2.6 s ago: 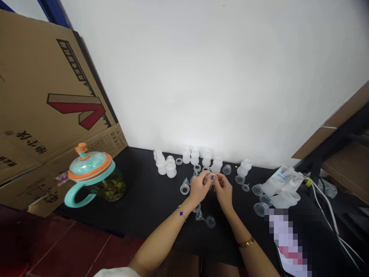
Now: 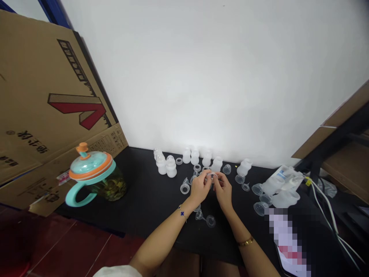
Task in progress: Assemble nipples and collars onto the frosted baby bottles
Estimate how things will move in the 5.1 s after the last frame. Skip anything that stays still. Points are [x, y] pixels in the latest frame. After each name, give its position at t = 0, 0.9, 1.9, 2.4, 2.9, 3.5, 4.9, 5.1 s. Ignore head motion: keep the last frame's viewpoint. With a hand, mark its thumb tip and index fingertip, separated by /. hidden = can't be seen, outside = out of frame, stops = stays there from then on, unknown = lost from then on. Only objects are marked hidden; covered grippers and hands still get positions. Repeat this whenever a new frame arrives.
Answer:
left hand: [211, 176]/[212, 173] [212, 175]/[213, 170] [210, 172]/[213, 174] [205, 167]/[210, 183] [206, 168]/[212, 184] [211, 172]/[216, 178] [211, 171]/[218, 188] [212, 172]/[217, 186]

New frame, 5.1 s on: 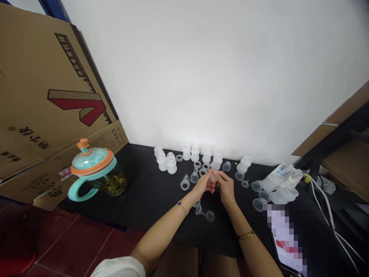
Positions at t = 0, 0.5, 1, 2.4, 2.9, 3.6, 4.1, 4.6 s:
left hand: [212, 169]/[217, 182] [213, 171]/[217, 175] [213, 170]/[217, 175] [210, 169]/[215, 171] [215, 172]/[213, 176] stops

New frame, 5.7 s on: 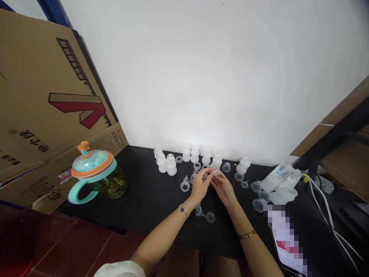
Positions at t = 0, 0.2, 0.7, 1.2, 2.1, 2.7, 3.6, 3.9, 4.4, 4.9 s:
translucent collar with clear nipple: [216, 171] [216, 171] [216, 175] [214, 172] [213, 170] [213, 171] [208, 168] [208, 168] [211, 172] [212, 174]
frosted baby bottle: [217, 161] [217, 161] [217, 161] [217, 161] [217, 161] [218, 164] [216, 177] [213, 181] stops
left hand: [213, 174]/[214, 169] [213, 174]/[214, 170] [213, 178]/[212, 166] [211, 173]/[210, 165] [215, 175]/[211, 166] [216, 175]/[212, 168] [210, 170]/[205, 163] [209, 170]/[206, 163] [213, 174]/[210, 168] [215, 177]/[213, 169]
right hand: [215, 174]/[216, 169] [219, 173]/[217, 168] [219, 171]/[216, 167] [217, 170]/[214, 169] [220, 170]/[220, 163] [219, 168]/[218, 163] [216, 172]/[220, 166] [211, 175]/[213, 171] [208, 178]/[211, 168] [208, 177]/[210, 169]

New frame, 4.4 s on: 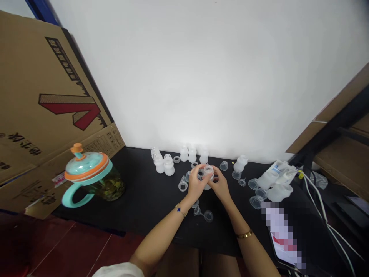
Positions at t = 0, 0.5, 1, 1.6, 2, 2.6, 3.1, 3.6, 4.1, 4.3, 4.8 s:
translucent collar with clear nipple: [208, 171] [210, 173] [211, 172] [212, 172] [211, 171] [211, 171] [211, 171] [215, 167] [211, 165] [209, 163] [218, 169]
left hand: [210, 173]/[207, 167] [212, 176]/[210, 168] [213, 175]/[210, 168] [212, 176]/[210, 168] [212, 176]/[210, 168] [212, 176]/[210, 168] [212, 175]/[211, 167] [213, 177]/[206, 162] [213, 175]/[208, 165] [211, 172]/[205, 164] [218, 179]/[215, 172]
right hand: [205, 177]/[208, 167] [205, 176]/[207, 168] [207, 175]/[207, 168] [207, 175]/[207, 169] [207, 175]/[207, 169] [207, 175]/[208, 168] [206, 178]/[208, 168] [207, 176]/[213, 164] [205, 178]/[214, 162] [208, 177]/[213, 161] [224, 165]/[212, 162]

